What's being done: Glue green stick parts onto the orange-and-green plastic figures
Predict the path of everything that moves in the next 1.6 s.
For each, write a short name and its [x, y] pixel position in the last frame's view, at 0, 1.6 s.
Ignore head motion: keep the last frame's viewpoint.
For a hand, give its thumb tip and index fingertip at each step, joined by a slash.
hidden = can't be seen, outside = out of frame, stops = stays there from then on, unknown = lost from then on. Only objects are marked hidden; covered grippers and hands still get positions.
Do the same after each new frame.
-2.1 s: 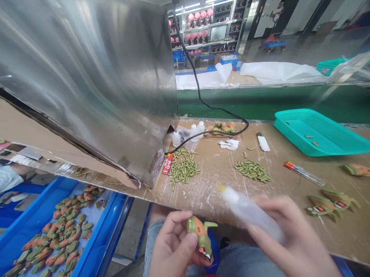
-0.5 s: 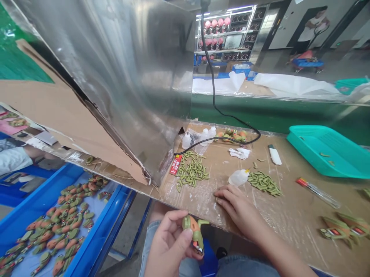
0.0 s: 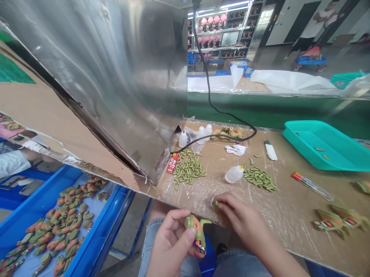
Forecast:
orange-and-green plastic figure: [196, 232] [219, 255]
small green stick part: [216, 203] [224, 247]
left hand: [197, 225]/[190, 214] [224, 250]/[214, 234]
right hand: [223, 203]/[216, 203] [232, 242]/[227, 251]

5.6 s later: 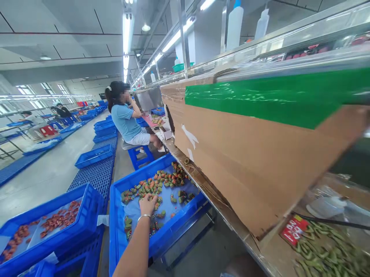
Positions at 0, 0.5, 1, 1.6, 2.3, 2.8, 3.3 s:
handful of orange-and-green figures: hidden [182, 226] outside outside outside outside outside
left hand: [156, 194]/[153, 191] [182, 212]/[182, 204] [252, 269]/[248, 257] outside outside outside outside

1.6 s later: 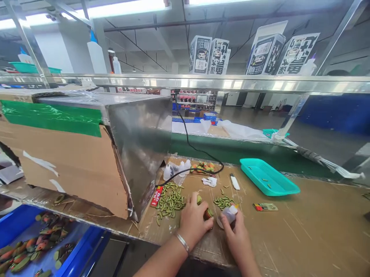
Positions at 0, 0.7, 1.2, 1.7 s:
clear glue bottle with yellow nozzle: [228, 215] [244, 199] [256, 194] [256, 194]
handful of orange-and-green figures: [203, 209] [202, 195] stops
left hand: [209, 210]/[208, 202] [207, 198]/[207, 196] stops
right hand: [221, 213]/[227, 205] [237, 203]/[238, 196] [238, 192]/[238, 185] [215, 204]/[211, 195]

